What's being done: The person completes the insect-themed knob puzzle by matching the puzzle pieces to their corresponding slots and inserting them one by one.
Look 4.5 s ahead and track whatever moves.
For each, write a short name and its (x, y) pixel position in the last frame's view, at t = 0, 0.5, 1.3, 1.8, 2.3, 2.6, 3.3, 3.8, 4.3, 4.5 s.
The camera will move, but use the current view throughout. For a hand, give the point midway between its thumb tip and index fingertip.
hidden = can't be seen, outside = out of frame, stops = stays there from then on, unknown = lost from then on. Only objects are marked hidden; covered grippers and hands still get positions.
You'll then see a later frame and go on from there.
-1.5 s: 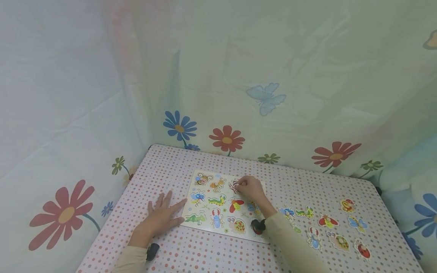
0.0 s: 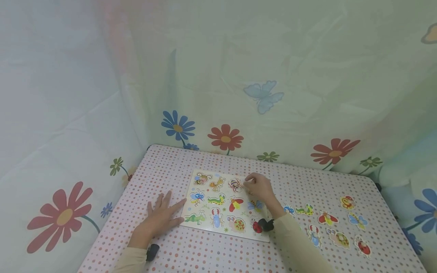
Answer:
right hand: (255, 182) (275, 180) (305, 185) (330, 192) (355, 194) (360, 197) (363, 204) (361, 204) (359, 203) (355, 201)

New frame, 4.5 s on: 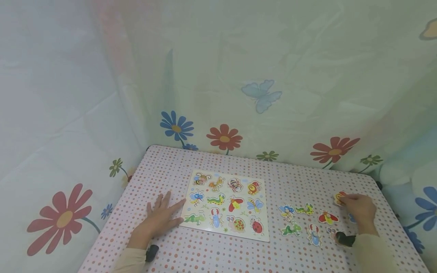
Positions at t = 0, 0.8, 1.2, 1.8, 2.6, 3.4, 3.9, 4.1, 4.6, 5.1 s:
yellow and red bee puzzle piece: (341, 198) (312, 194) (295, 190) (272, 186) (253, 187) stops
right hand: (355, 200) (323, 194) (306, 191) (283, 186) (264, 187) (263, 188) (266, 185) (268, 185) (284, 192) (296, 200)

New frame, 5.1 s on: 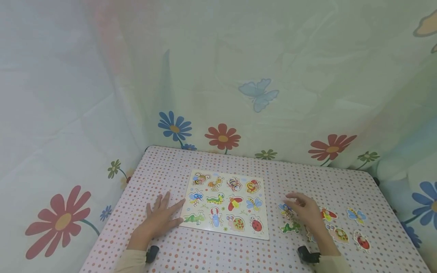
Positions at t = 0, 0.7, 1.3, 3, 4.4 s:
blue fly puzzle piece: (285, 209) (285, 207) (285, 208) (259, 199) (209, 197)
right hand: (295, 198) (295, 205) (295, 209) (271, 200) (219, 197)

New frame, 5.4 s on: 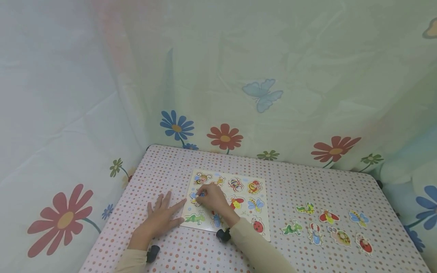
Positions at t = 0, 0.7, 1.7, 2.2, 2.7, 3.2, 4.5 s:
right hand: (206, 197) (205, 198) (228, 197) (251, 202) (283, 201) (310, 202) (315, 208)

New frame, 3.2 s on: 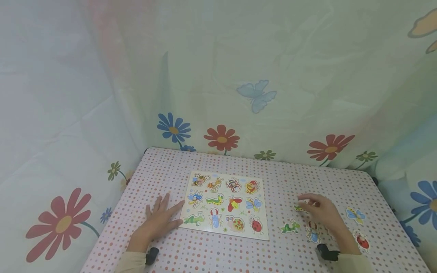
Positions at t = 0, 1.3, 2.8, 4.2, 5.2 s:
green caterpillar puzzle piece: (300, 208) (302, 206) (289, 204) (225, 197) (214, 200)
right hand: (307, 200) (312, 206) (299, 204) (236, 198) (223, 200)

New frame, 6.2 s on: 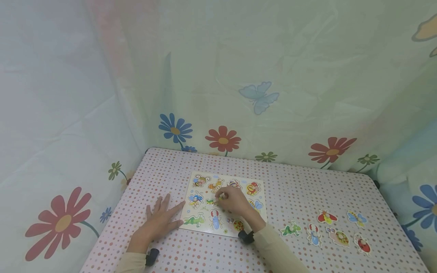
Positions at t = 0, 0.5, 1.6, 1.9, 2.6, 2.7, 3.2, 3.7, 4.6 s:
red-winged firefly puzzle piece: (328, 218) (328, 218) hidden hidden (325, 218) (325, 218) (325, 217) (317, 211) (274, 204)
right hand: (226, 200) (246, 198) (308, 204) (324, 208) (338, 214) (339, 214) (338, 216) (328, 209) (283, 201)

